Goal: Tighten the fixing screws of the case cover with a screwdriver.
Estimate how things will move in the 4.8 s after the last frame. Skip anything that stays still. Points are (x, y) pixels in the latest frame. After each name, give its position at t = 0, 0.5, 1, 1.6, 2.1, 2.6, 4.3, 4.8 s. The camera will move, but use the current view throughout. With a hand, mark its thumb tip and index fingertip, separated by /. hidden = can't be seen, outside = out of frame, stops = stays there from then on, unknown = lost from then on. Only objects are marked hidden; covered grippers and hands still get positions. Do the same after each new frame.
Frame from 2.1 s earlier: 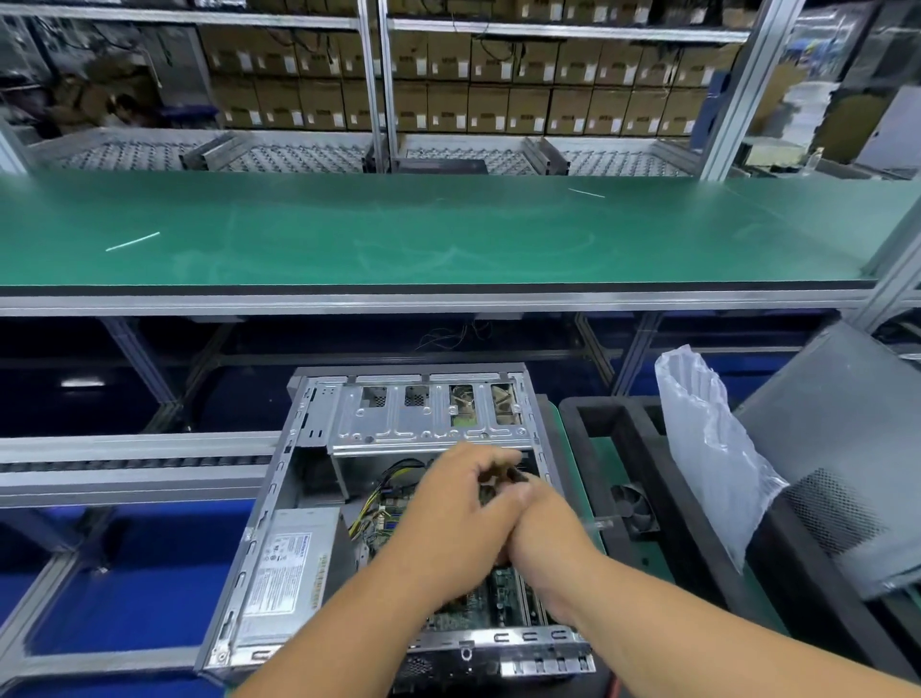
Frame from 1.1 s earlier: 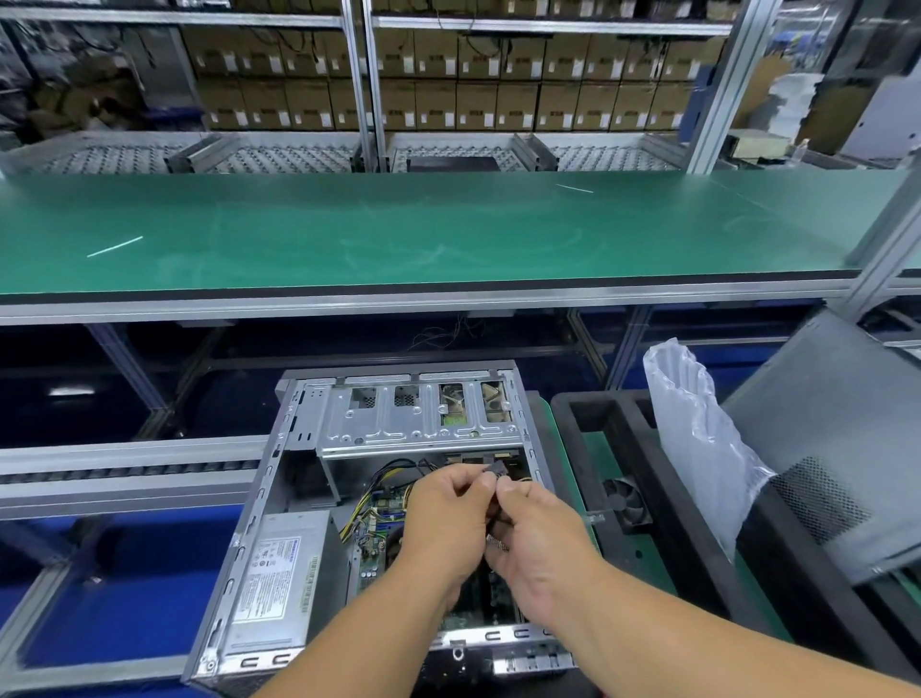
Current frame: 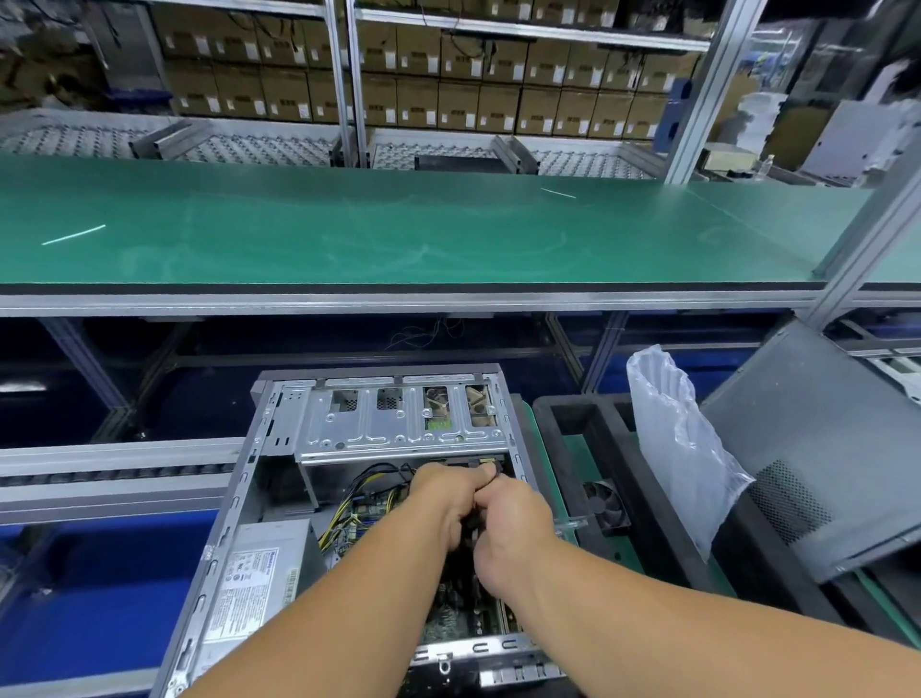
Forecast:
black power cable bundle: (473, 518) (474, 517) (482, 519) (480, 531) (454, 549) (454, 549) (450, 508) (410, 483)
left hand: (501, 471)/(486, 490) (497, 475)/(491, 481) (499, 477)/(495, 487) (501, 458)/(483, 482) (416, 512)/(423, 504) outside (445, 544)/(422, 520) (398, 470)/(381, 490)
right hand: (476, 510)/(463, 492) (478, 512)/(464, 488) (490, 518)/(462, 467) (524, 581)/(493, 581) outside outside (520, 574)/(485, 552) unknown

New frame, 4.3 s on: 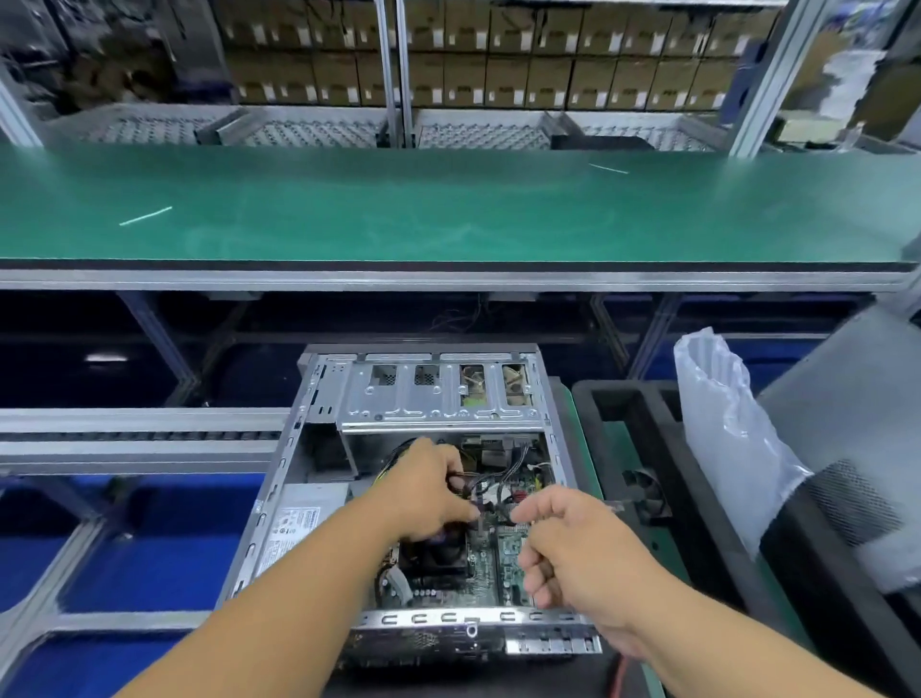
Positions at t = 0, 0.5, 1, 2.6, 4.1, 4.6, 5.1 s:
black power cable bundle: (482, 482) (444, 457) (441, 444) (448, 457) stops
left hand: (476, 516)/(454, 492) (432, 443)/(416, 461) (450, 450)/(431, 426) (413, 473)/(416, 481) (414, 470)/(417, 480) (429, 466)/(426, 465) (448, 466)/(427, 473)

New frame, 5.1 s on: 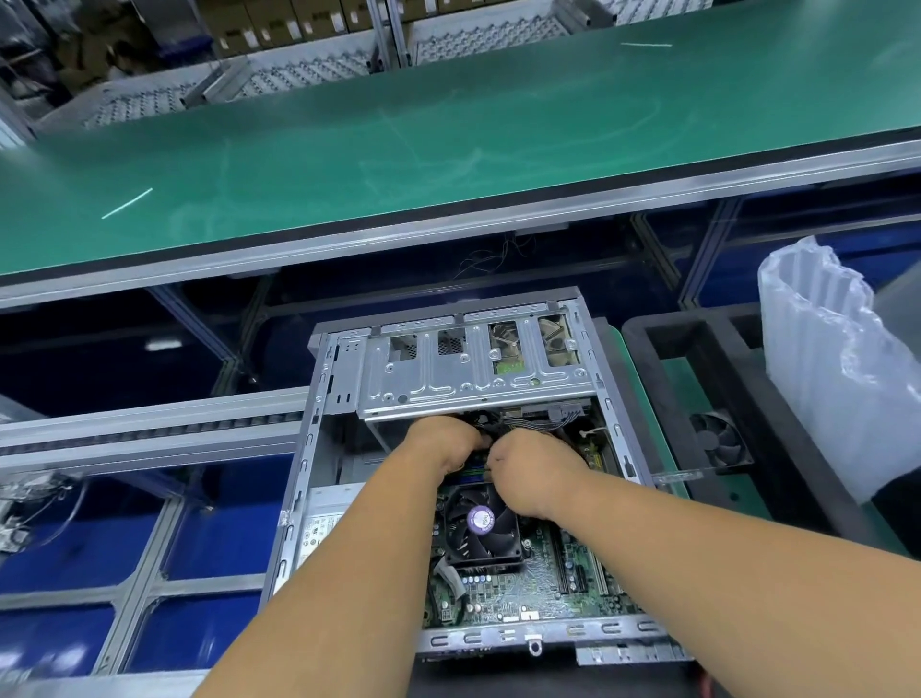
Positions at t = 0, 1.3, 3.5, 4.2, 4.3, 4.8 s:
left hand: (489, 439)/(467, 447) (500, 440)/(464, 452) (437, 429)/(438, 431) (461, 430)/(471, 432) (462, 434)/(477, 430) (457, 430)/(467, 423)
right hand: (512, 473)/(495, 486) (497, 464)/(477, 452) (473, 443)/(488, 447) (474, 430)/(472, 437) (475, 433)/(472, 440) (475, 459)/(496, 445)

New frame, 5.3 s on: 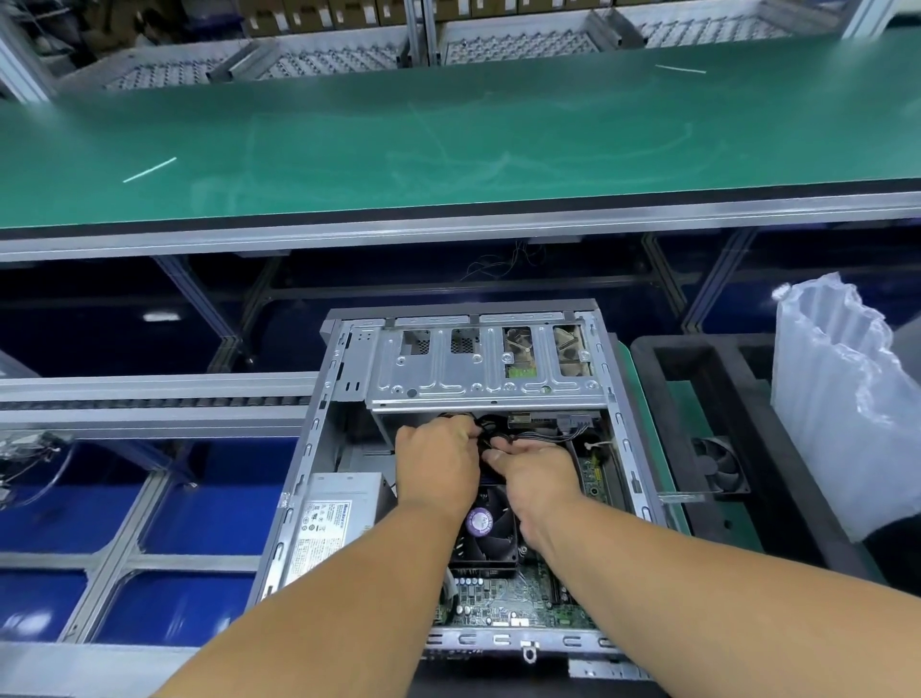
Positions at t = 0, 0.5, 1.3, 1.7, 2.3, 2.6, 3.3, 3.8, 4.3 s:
left hand: (463, 430)/(472, 426) (465, 432)/(475, 429) (463, 429)/(473, 428) (472, 437)/(483, 431) (480, 440)/(485, 438) (484, 442)/(499, 441) (475, 434)/(460, 446) (479, 445)/(463, 457) (486, 446)/(464, 454)
right hand: (484, 456)/(499, 445) (480, 452)/(495, 442) (480, 452)/(498, 440) (485, 458)/(495, 443) (493, 460)/(494, 453) (508, 467)/(510, 459) (506, 465)/(502, 453) (502, 454)/(507, 477) (506, 450)/(508, 466)

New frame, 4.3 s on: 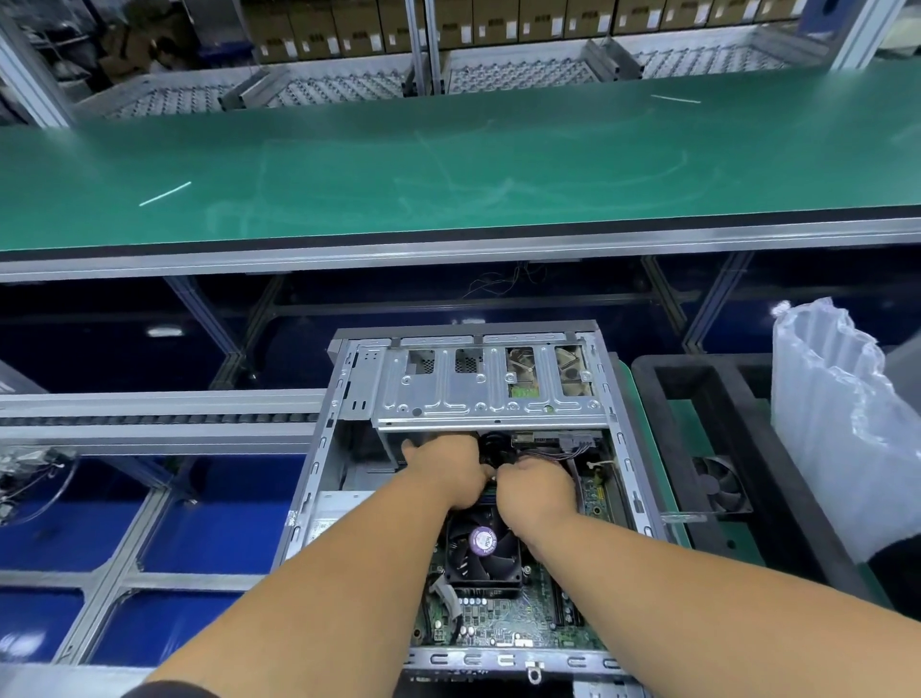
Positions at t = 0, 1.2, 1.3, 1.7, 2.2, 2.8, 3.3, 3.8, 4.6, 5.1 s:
red-handled cutting pliers: hidden hidden hidden hidden hidden hidden outside (794, 691) (441, 552) (458, 518)
left hand: (490, 466)/(468, 473) (472, 483)/(466, 477) (457, 489)/(463, 476) (488, 478)/(461, 476) (449, 494)/(462, 489) (475, 479)/(464, 464) (718, 552)/(734, 527) (809, 668)/(795, 613) (459, 555)/(471, 548) (465, 503)/(461, 531)
right hand: (509, 470)/(511, 485) (497, 476)/(500, 489) (492, 470)/(493, 483) (497, 458)/(499, 489) (508, 469)/(512, 492) (519, 482)/(491, 481) (784, 621)/(772, 605) outside (526, 493)/(521, 477) (530, 509)/(528, 510)

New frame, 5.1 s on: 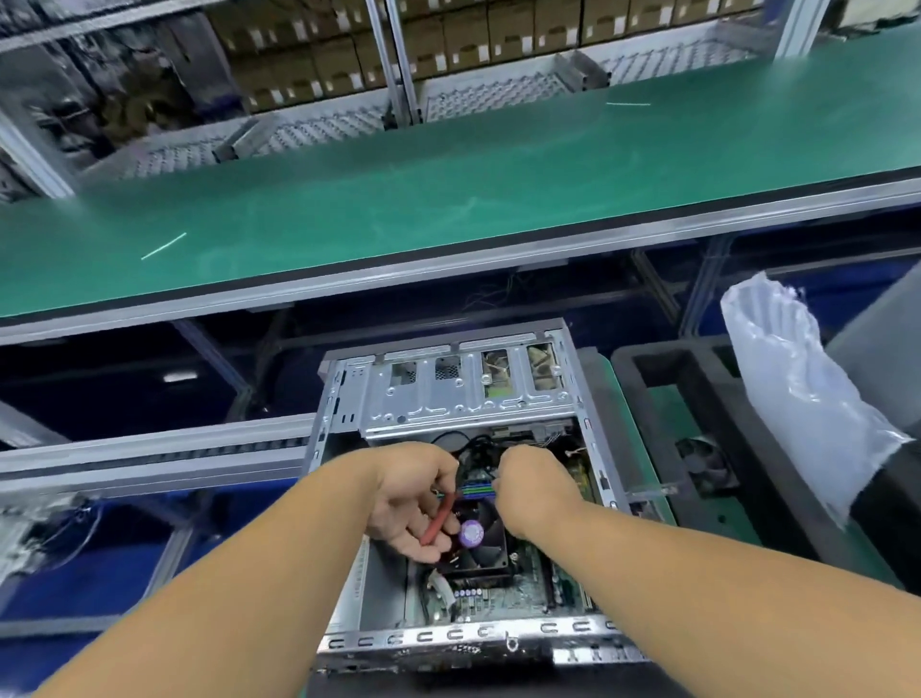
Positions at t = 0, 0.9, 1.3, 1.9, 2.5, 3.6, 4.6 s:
red-handled cutting pliers: (442, 511) (436, 500) (436, 500) (451, 477) (821, 623) outside outside
small black case fan: (705, 463) (705, 463) (705, 463) (705, 463) (705, 463) (705, 463) (703, 443)
left hand: (449, 497)/(449, 525) (442, 489)/(441, 506) (442, 493)/(438, 505) (433, 504)/(449, 504) (785, 568)/(816, 592) outside/(701, 658) (783, 641)/(791, 598)
right hand: (515, 499)/(511, 500) (516, 496)/(504, 494) (516, 498)/(504, 495) (510, 488)/(503, 494) (844, 586)/(827, 608) (799, 612)/(761, 563) (745, 465)/(745, 459)

